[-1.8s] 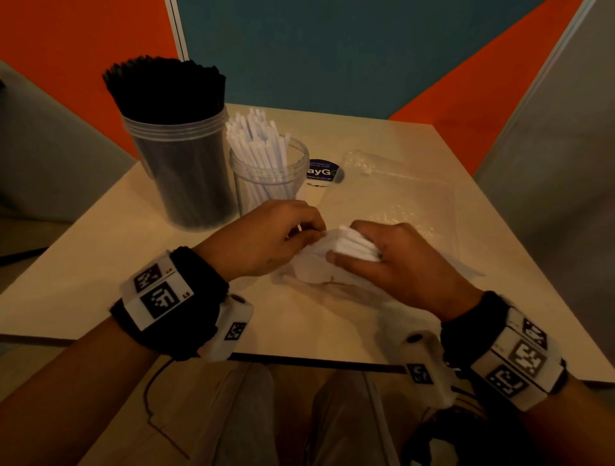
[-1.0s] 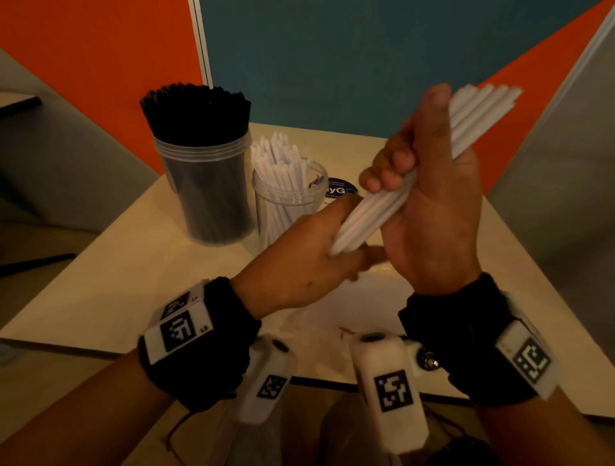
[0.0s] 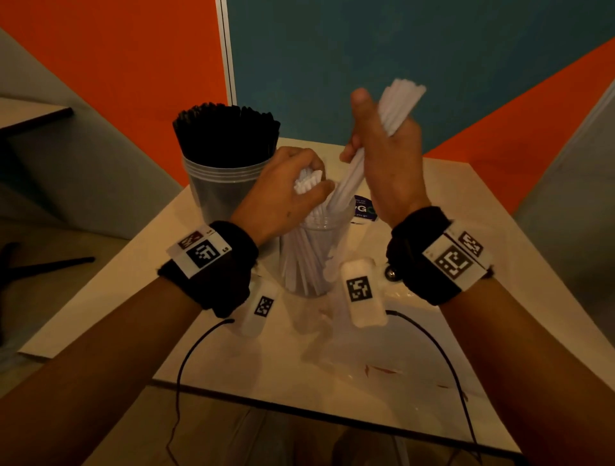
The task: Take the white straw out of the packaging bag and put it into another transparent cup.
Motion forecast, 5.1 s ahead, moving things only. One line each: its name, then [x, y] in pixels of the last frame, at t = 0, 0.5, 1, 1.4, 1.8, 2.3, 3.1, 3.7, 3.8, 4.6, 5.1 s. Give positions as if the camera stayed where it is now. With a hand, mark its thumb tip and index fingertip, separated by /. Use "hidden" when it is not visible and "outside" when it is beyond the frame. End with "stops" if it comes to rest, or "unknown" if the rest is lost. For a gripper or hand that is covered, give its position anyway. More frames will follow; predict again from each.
translucent packaging bag with red print: [399, 356] [399, 356] [399, 356] [399, 356] [399, 356] [399, 356] [392, 340] [421, 340] [421, 339] [415, 354] [403, 350]
bunch of white straws: [370, 149] [339, 185] [325, 207] hidden hidden hidden hidden hidden hidden hidden hidden
bunch of white straws: hidden hidden hidden hidden hidden hidden hidden hidden hidden [386, 315] [387, 297]
left hand: [331, 182]/[320, 180] [338, 181]/[324, 153] [342, 206]/[286, 125] [335, 204]/[294, 124] [342, 183]/[328, 150] [331, 180]/[306, 136] [385, 310]/[391, 307] [382, 301]/[384, 297] [383, 302]/[384, 298] [385, 296]/[376, 302] [360, 307]/[371, 295]
right hand: [357, 92]/[358, 124] [324, 130]/[367, 87] [322, 116]/[313, 102] [304, 147]/[307, 113] [324, 124]/[312, 119] [363, 129]/[347, 116] [405, 344]/[378, 332] [360, 320]/[360, 307] [360, 324]/[358, 310] [379, 326]/[373, 305] [374, 305]/[371, 298]

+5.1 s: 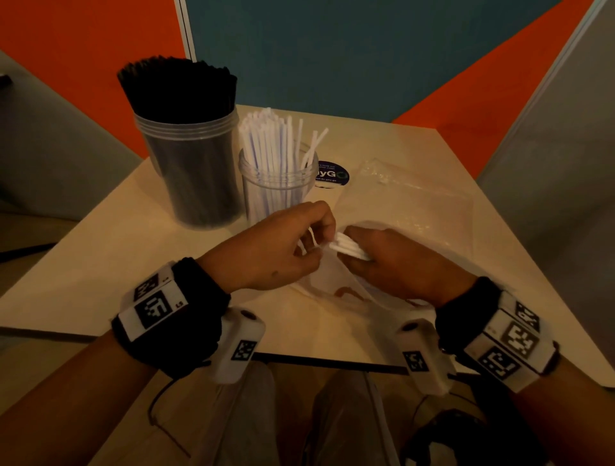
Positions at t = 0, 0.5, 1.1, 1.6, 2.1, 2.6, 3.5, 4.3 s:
translucent packaging bag with red print: [360, 286] [370, 278] [349, 273] [357, 269] [357, 269] [357, 269] [357, 269] [378, 317]
bunch of white straws: [351, 247] [377, 226] [392, 67] [336, 59] [295, 131] hidden hidden hidden
left hand: [323, 255]/[332, 243] [310, 233]/[318, 227] [317, 252]/[316, 241] [307, 234]/[311, 224] [300, 230]/[297, 219] [303, 157]/[244, 83] [297, 136]/[268, 82] [359, 268]/[350, 262]
right hand: [338, 255]/[336, 249] [352, 243]/[357, 248] outside outside/[322, 4] [272, 103]/[288, 51] [292, 94]/[310, 73] [273, 93]/[277, 93] [371, 271]/[343, 284]

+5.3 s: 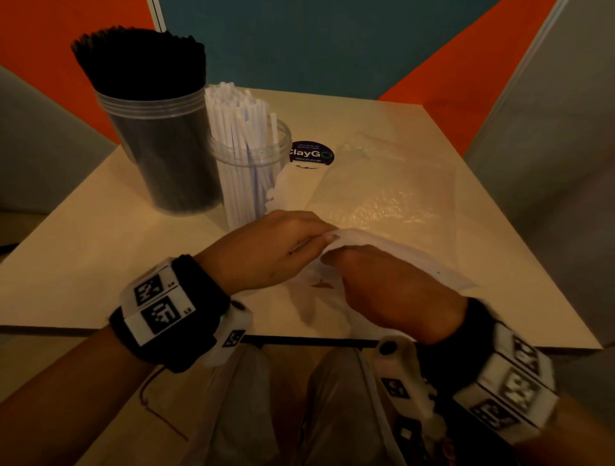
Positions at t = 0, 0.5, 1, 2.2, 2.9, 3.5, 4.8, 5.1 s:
translucent packaging bag with red print: [370, 264] [366, 261] [352, 262] [330, 272] stops
bunch of white straws: hidden hidden [337, 249] [442, 59] [320, 38] [283, 91] hidden hidden
left hand: [334, 238]/[344, 238] [337, 232]/[349, 231] [325, 217]/[336, 220] [302, 186]/[298, 185] [282, 118]/[266, 98] [272, 120]/[257, 81] [272, 122]/[212, 40] [285, 148]/[262, 86]
right hand: [336, 277]/[324, 270] [314, 272]/[309, 249] [333, 259]/[331, 250] outside outside/[309, 6] [244, 11]/outside [270, 50]/[251, 57] [326, 72]/[298, 70]

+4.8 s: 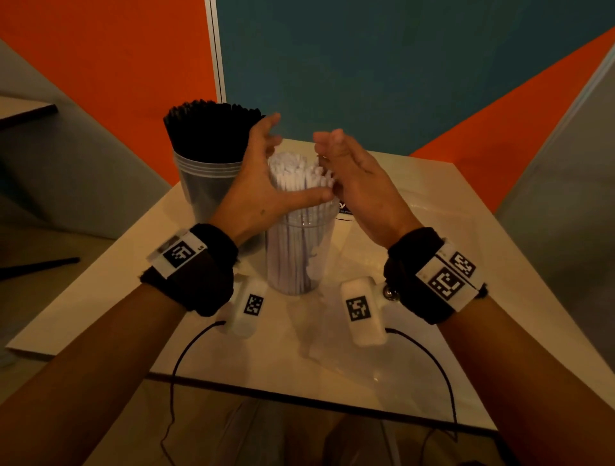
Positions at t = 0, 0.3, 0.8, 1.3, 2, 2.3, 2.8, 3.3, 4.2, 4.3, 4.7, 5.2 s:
translucent packaging bag with red print: [384, 351] [384, 351] [384, 351] [403, 327] [405, 325] [397, 325] [404, 330] [377, 345] stops
bunch of white straws: hidden hidden hidden hidden hidden [360, 302] [436, 289] [446, 131] [343, 139] [341, 143] [325, 186] [322, 190]
left hand: [328, 191]/[281, 118] [347, 224]/[331, 170] [351, 356]/[367, 322] [372, 288]/[371, 290] [368, 304]/[371, 298] [358, 293]/[359, 290] [349, 287]/[359, 282] [338, 224]/[322, 224] [322, 189]/[316, 159] [321, 190]/[315, 159] [323, 193]/[314, 158] [324, 196]/[313, 163]
right hand: [334, 133]/[313, 134] [383, 155]/[355, 148] [388, 276]/[364, 278] [353, 322]/[348, 299] [354, 318]/[349, 313] [359, 313]/[352, 297] [395, 263]/[391, 271] [463, 61]/[450, 84] [329, 119]/[370, 64] [322, 133]/[379, 55] [319, 126]/[331, 103] [317, 129]/[316, 135]

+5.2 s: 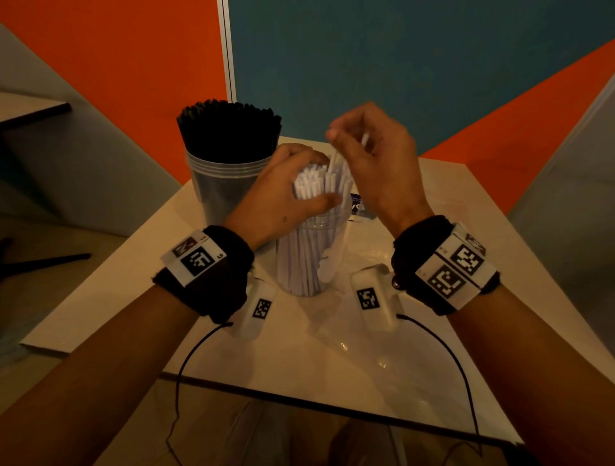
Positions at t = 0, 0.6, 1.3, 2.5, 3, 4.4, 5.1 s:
translucent packaging bag with red print: [389, 351] [389, 351] [389, 351] [423, 334] [411, 336] [384, 341] [384, 341]
bunch of white straws: hidden hidden hidden hidden [381, 315] [364, 147] hidden
left hand: [337, 198]/[327, 164] [340, 195]/[304, 121] [386, 312]/[370, 269] [394, 300]/[395, 299] [379, 295]/[379, 294] [350, 207]/[291, 126] [338, 203]/[295, 126]
right hand: [332, 130]/[331, 135] [297, 152]/[300, 136] [387, 166]/[379, 153] [365, 328]/[365, 325] [381, 325]/[360, 313] [352, 147]/[401, 51] [321, 153]/[342, 134]

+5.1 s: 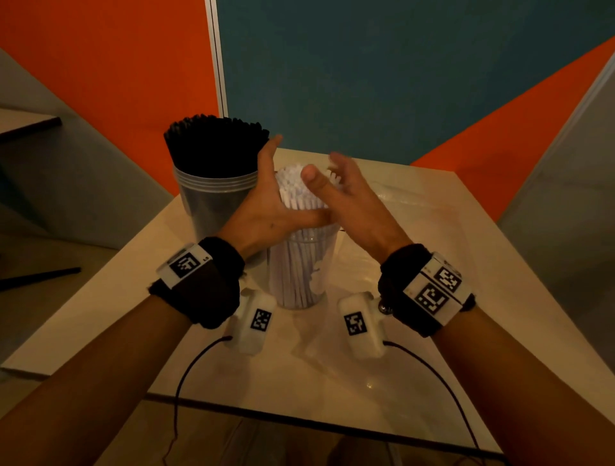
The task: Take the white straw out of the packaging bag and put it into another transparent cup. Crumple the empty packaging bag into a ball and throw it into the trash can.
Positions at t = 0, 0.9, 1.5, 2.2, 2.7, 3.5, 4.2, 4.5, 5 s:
translucent packaging bag with red print: [370, 360] [370, 360] [414, 374] [370, 384] [366, 396] [363, 392] [369, 403] stops
left hand: [326, 216]/[283, 140] [340, 245]/[309, 168] [349, 381]/[339, 385] [302, 420]/[323, 385] [321, 394]/[324, 395] [314, 373]/[314, 380] [322, 369]/[324, 364] [331, 389]/[337, 382] [342, 432]/[335, 402]
right hand: [307, 167]/[329, 147] [361, 191]/[359, 167] outside/[335, 362] [397, 423]/[381, 414] [384, 417]/[391, 391] [382, 460]/[387, 384] [403, 411]/[401, 363] [407, 400]/[395, 389] [389, 403]/[389, 398]

